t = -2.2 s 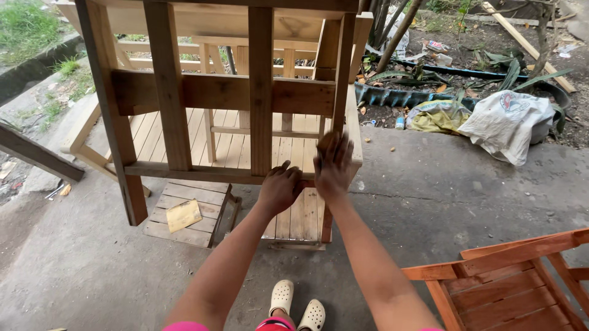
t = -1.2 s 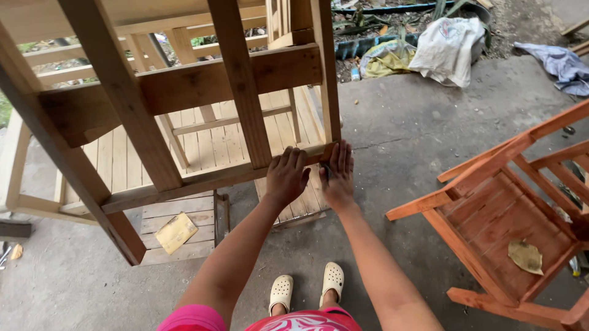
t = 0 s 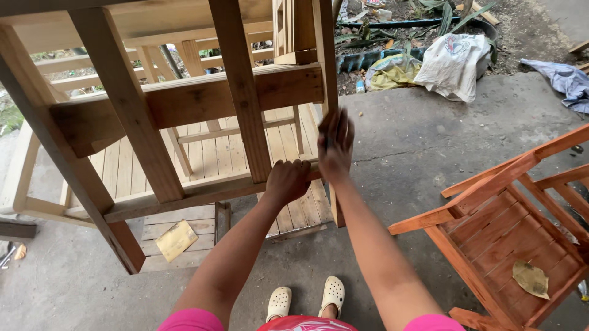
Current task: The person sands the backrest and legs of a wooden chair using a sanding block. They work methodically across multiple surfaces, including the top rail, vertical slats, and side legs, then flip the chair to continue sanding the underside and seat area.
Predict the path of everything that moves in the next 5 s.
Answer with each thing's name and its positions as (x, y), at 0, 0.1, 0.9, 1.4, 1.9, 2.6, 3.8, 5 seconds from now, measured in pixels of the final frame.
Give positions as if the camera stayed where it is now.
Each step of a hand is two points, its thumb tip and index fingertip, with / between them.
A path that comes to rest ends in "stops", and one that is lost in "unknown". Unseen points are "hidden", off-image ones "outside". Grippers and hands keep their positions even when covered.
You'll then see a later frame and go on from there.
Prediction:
sandpaper sheet with dark face and tan back: (330, 125) (335, 167) (337, 161) (333, 207) (344, 215) (343, 189) (318, 182) (332, 195)
right hand: (324, 135)/(337, 113) (327, 172)/(341, 149) (329, 170)/(344, 155) (335, 197)/(344, 182) (345, 197)/(336, 192) (343, 181)/(334, 179) (338, 165)/(327, 169) (348, 174)/(330, 185)

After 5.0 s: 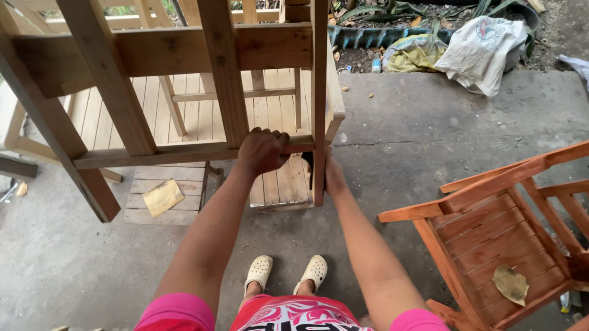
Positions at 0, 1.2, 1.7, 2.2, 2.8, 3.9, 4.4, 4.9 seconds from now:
sandpaper sheet with dark face and tan back: (309, 165) (315, 180) (317, 214) (315, 173) (311, 184) (303, 160) (301, 107) (300, 89)
left hand: (288, 151)/(281, 144) (292, 150)/(283, 142) (297, 148)/(297, 127) (296, 152)/(285, 143) (293, 151)/(282, 144) (283, 154)/(274, 143) stops
right hand: (330, 143)/(309, 154) (331, 161)/(312, 172) (334, 185)/(315, 192) (333, 156)/(314, 165) (331, 163)/(311, 168) (329, 134)/(308, 143) (333, 99)/(309, 107) (332, 74)/(309, 83)

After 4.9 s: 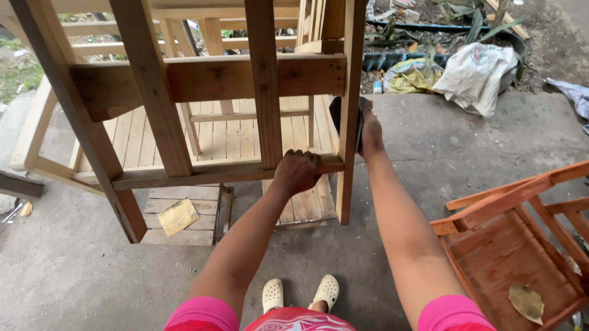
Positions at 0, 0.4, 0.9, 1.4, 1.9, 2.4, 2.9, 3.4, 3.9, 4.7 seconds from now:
sandpaper sheet with dark face and tan back: (339, 115) (344, 118) (356, 112) (348, 204) (350, 220) (314, 240) (300, 200) (347, 205) (349, 181) (355, 189)
left hand: (320, 172)/(312, 164) (322, 170)/(313, 162) (325, 171)/(315, 163) (325, 170)/(316, 164) (326, 174)/(316, 166) (296, 213)/(286, 194) (316, 195)/(313, 192) (347, 195)/(350, 189) (353, 186)/(360, 188) (361, 185)/(363, 183)
right hand: (371, 102)/(347, 109) (372, 106)/(347, 115) (376, 94)/(350, 104) (362, 188)/(346, 183) (357, 202)/(343, 206) (324, 222)/(319, 220) (354, 184)/(353, 176) (379, 183)/(361, 174) (371, 186)/(358, 179) (363, 187)/(361, 177)

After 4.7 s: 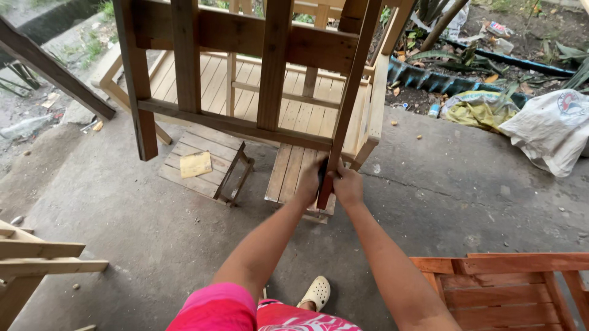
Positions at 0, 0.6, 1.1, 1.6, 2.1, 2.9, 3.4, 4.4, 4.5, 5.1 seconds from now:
sandpaper sheet with dark face and tan back: (322, 171) (323, 182) (327, 162) (322, 183) (324, 211) (326, 191) (331, 178) (326, 173) (322, 187) (389, 184)
left hand: (327, 167)/(334, 169) (324, 161)/(337, 160) (325, 159)/(335, 163) (327, 161)/(337, 164) (327, 171)/(342, 173) (336, 160)/(345, 160) (326, 165)/(338, 166) (331, 167)/(327, 161) (326, 175)/(322, 167) (385, 153)/(386, 158)
right hand: (331, 171)/(333, 162) (331, 174)/(336, 168) (332, 173)/(333, 163) (331, 172)/(334, 163) (333, 175)/(337, 163) (333, 173)/(335, 164) (351, 153)/(337, 164) (358, 153)/(341, 160) (358, 154)/(342, 159) (400, 176)/(384, 172)

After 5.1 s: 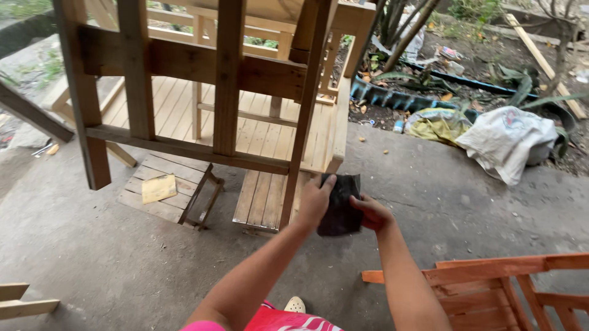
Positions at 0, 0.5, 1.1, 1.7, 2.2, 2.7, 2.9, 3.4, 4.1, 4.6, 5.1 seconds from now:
sandpaper sheet with dark face and tan back: (341, 205) (283, 184) (285, 167) (286, 121) (291, 119) (288, 126) (286, 128) (296, 127) (277, 115) (272, 140) (203, 109)
left hand: (333, 176)/(336, 181) (271, 135)/(264, 143) (269, 136)/(263, 144) (266, 136)/(259, 146) (267, 136)/(260, 145) (266, 134)/(260, 144) (265, 133)/(259, 143) (262, 134)/(258, 143) (260, 136)/(255, 145) (249, 140)/(251, 142) (193, 89)/(199, 59)
right hand: (351, 196)/(338, 193) (300, 172)/(286, 175) (309, 154)/(299, 154) (314, 99)/(294, 110) (310, 101)/(296, 115) (311, 112)/(295, 120) (309, 121)/(286, 129) (295, 129)/(303, 119) (262, 122)/(273, 103) (257, 148)/(268, 128) (214, 93)/(216, 97)

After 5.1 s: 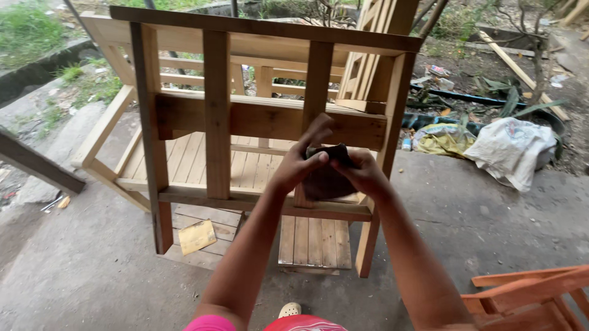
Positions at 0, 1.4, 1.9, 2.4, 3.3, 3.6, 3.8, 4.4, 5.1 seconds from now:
sandpaper sheet with dark face and tan back: (328, 174) (309, 63) (309, 108) (196, 132) (229, 142) (241, 131) (269, 115) (345, 111) (352, 104)
left hand: (329, 158)/(321, 124) (337, 82)/(347, 61) (326, 127)/(331, 114) (224, 138)/(215, 119) (260, 148)/(253, 131) (266, 130)/(259, 112) (294, 121)/(299, 106) (363, 123)/(364, 102) (374, 126)/(376, 107)
right hand: (335, 156)/(334, 159) (359, 109)/(356, 108) (347, 109)/(350, 110) (292, 112)/(296, 86) (307, 133)/(319, 109) (316, 138)/(326, 113) (338, 139)/(339, 117) (389, 116)/(402, 91) (395, 115)/(420, 92)

